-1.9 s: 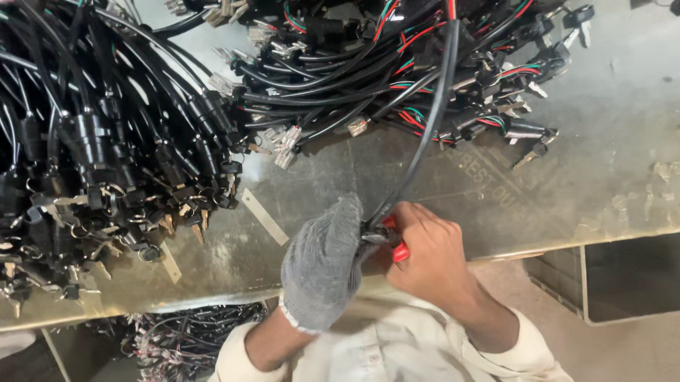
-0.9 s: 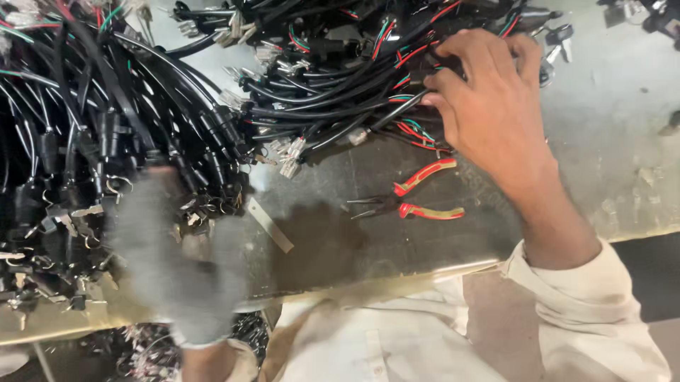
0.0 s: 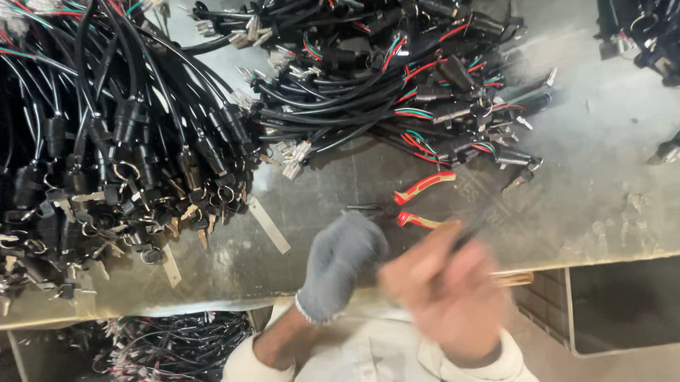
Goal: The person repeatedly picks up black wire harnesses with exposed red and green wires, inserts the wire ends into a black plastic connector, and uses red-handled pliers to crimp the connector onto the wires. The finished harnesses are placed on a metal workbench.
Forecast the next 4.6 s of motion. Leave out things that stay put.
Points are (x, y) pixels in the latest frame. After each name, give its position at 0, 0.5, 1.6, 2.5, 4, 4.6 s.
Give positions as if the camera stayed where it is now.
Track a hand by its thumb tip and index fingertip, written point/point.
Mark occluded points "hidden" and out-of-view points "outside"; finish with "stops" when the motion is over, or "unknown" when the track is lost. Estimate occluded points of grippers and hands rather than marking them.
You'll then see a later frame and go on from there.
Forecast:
black wire harness with key switch: (467, 233) (320, 253) (369, 190) (304, 229) (392, 198) (425, 193)
left hand: (367, 240)/(376, 246) (323, 223)/(337, 235) (353, 261)/(367, 244) (373, 256)/(355, 222) (373, 289)/(369, 225) (357, 273)/(362, 235)
right hand: (460, 262)/(418, 275) (350, 280)/(344, 252) (386, 237)/(354, 221) (384, 252)/(382, 228) (393, 240)/(391, 223) (379, 254)/(375, 243)

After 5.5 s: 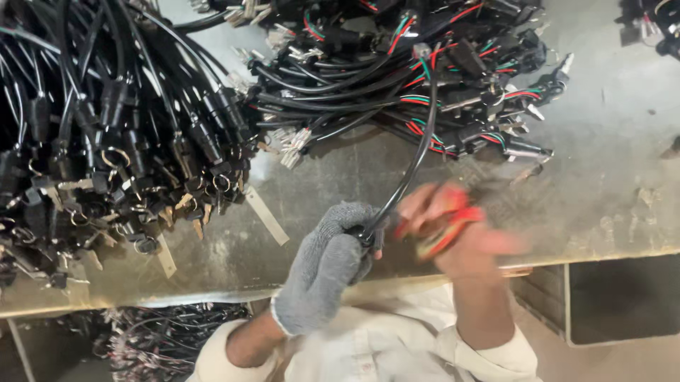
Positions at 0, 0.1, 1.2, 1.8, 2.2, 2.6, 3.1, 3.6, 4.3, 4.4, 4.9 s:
red and yellow handled pliers: (455, 212) (418, 221) (401, 242) (392, 236) (392, 232) (400, 187) stops
black wire harness with key switch: (404, 186) (407, 185) (410, 194) (410, 184) (411, 217) (80, 128) hidden hidden hidden hidden hidden
black wire harness with key switch: hidden hidden hidden hidden hidden hidden (514, 25) (454, 178) (319, 260) (323, 254) (478, 321)
left hand: (348, 243)/(374, 216) (353, 252)/(372, 213) (372, 259)/(359, 214) (373, 255)/(356, 202) (376, 270)/(357, 209) (126, 202)/(85, 165) (375, 223)/(361, 172) (404, 253)/(393, 207) (269, 238)/(305, 246) (278, 274)/(311, 271) (459, 326)/(453, 314)
right hand: (424, 217)/(418, 197) (394, 232)/(388, 209) (384, 238)/(404, 229) (376, 246)/(396, 228) (375, 247)/(386, 226) (390, 201)/(415, 158) (497, 34)/(502, 42) (461, 203)/(427, 201) (331, 277)/(338, 267) (334, 277)/(340, 257) (549, 283)/(530, 324)

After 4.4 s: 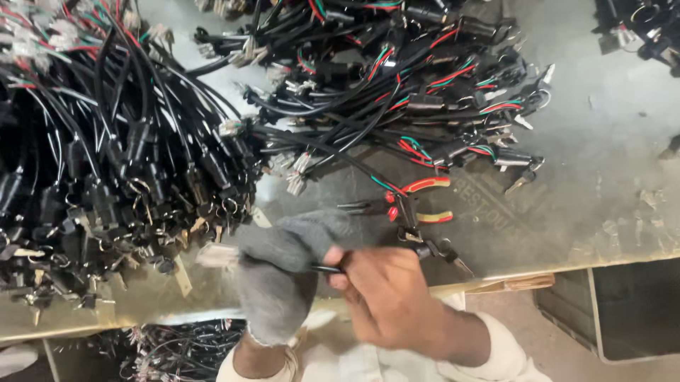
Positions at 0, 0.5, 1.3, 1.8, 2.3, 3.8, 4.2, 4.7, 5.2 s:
red and yellow handled pliers: (397, 205) (397, 205) (397, 205) (397, 205) (397, 205) (400, 204) (447, 222) (390, 237) (386, 248)
black wire harness with key switch: (324, 268) (470, 328) (312, 241) (310, 260) (306, 232) (340, 187) (384, 188) (389, 195) (367, 200)
black wire harness with key switch: (356, 167) (356, 167) (356, 167) (356, 167) (356, 167) (388, 146) (396, 157) stops
left hand: (280, 288)/(313, 284) (456, 335)/(453, 324) (367, 241)/(356, 217) (376, 260)/(353, 219) (368, 254)/(354, 212) (344, 251)/(350, 231) (348, 253)/(373, 238) (340, 255)/(350, 222) (364, 267)/(342, 224)
right hand: (338, 290)/(342, 271) (521, 286)/(511, 327) (378, 243)/(381, 218) (387, 242)/(375, 221) (384, 249)/(378, 224) (403, 222)/(411, 179) (405, 238)/(405, 221) (372, 226)/(392, 221) (383, 255)/(383, 236)

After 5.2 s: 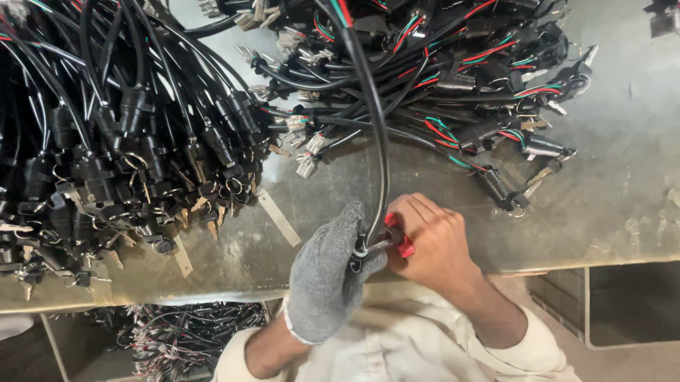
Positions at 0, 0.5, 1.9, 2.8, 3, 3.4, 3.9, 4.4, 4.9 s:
red and yellow handled pliers: (398, 236) (394, 246) (408, 193) stops
black wire harness with key switch: (382, 186) (411, 179) hidden hidden hidden hidden hidden hidden hidden
black wire harness with key switch: (420, 141) (420, 141) (496, 187) (364, 237) (334, 230) (488, 289) (350, 195) (309, 250) (310, 258)
left hand: (375, 255)/(355, 210) (356, 248)/(352, 207) (450, 258)/(451, 210) (336, 235)/(362, 219) (364, 231)/(374, 225) (465, 326)/(468, 307) (360, 229)/(366, 203) (375, 252)/(359, 228) (382, 242)/(352, 200)
right hand: (393, 242)/(395, 223) (383, 252)/(397, 229) (511, 207)/(484, 212) (380, 255)/(383, 235) (414, 251)/(429, 221) (662, 306)/(609, 237) (372, 236)/(362, 205) (397, 232)/(392, 206) (407, 232)/(400, 204)

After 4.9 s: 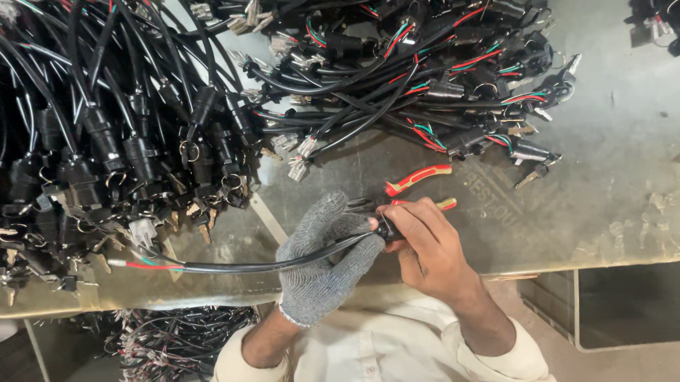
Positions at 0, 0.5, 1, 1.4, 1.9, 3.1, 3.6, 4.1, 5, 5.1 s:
red and yellow handled pliers: (397, 196) (397, 196) (397, 196) (397, 196) (397, 196) (405, 235) (398, 237) (399, 242) (401, 198) (413, 192)
black wire harness with key switch: (303, 261) (305, 290) (303, 253) (306, 207) (301, 214) (414, 195) (384, 191) (415, 189) (211, 133) (132, 91)
left hand: (374, 245)/(345, 204) (366, 261)/(365, 241) (372, 242)/(354, 214) (384, 261)/(386, 222) (380, 254)/(380, 251) (358, 264)/(358, 201) (382, 265)/(355, 208) (344, 255)/(348, 207) (249, 184)/(227, 143) (187, 155)/(136, 102)
right hand: (399, 235)/(392, 208) (382, 245)/(377, 217) (376, 238)/(371, 222) (376, 246)/(372, 243) (376, 257)/(364, 227) (373, 223)/(395, 207) (389, 250)/(394, 225) (392, 250)/(401, 229) (375, 221)/(399, 174) (390, 192)/(403, 144)

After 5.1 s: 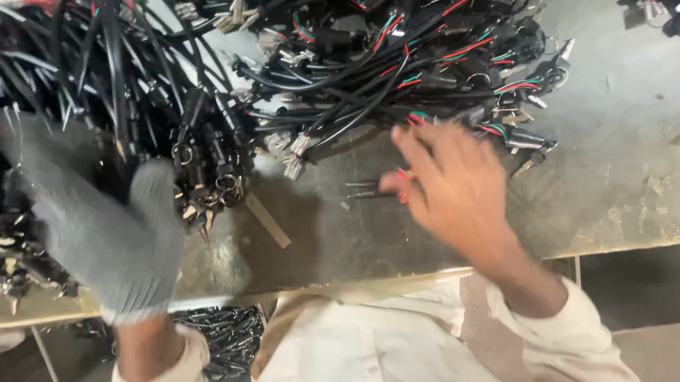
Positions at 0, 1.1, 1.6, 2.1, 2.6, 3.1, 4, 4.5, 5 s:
black wire harness with key switch: (117, 95) (62, 90) stops
black wire harness with key switch: hidden (484, 210) (490, 233) (304, 229) (486, 298) (309, 234) (299, 237) (319, 213) (322, 229)
left hand: (177, 158)/(122, 106) (392, 254)/(387, 232) (394, 277)/(393, 245) (343, 258)/(350, 257) (435, 320)/(437, 298) (366, 224)/(352, 201) (384, 254)/(366, 213) (401, 268)/(401, 218) (380, 283)/(383, 268)
right hand: (386, 186)/(397, 137) (486, 241)/(447, 235) (443, 270)/(423, 253) (409, 257)/(421, 219) outside/(657, 307) (384, 226)/(387, 197) (401, 244)/(392, 213) (396, 249)/(379, 236) (386, 277)/(368, 246)

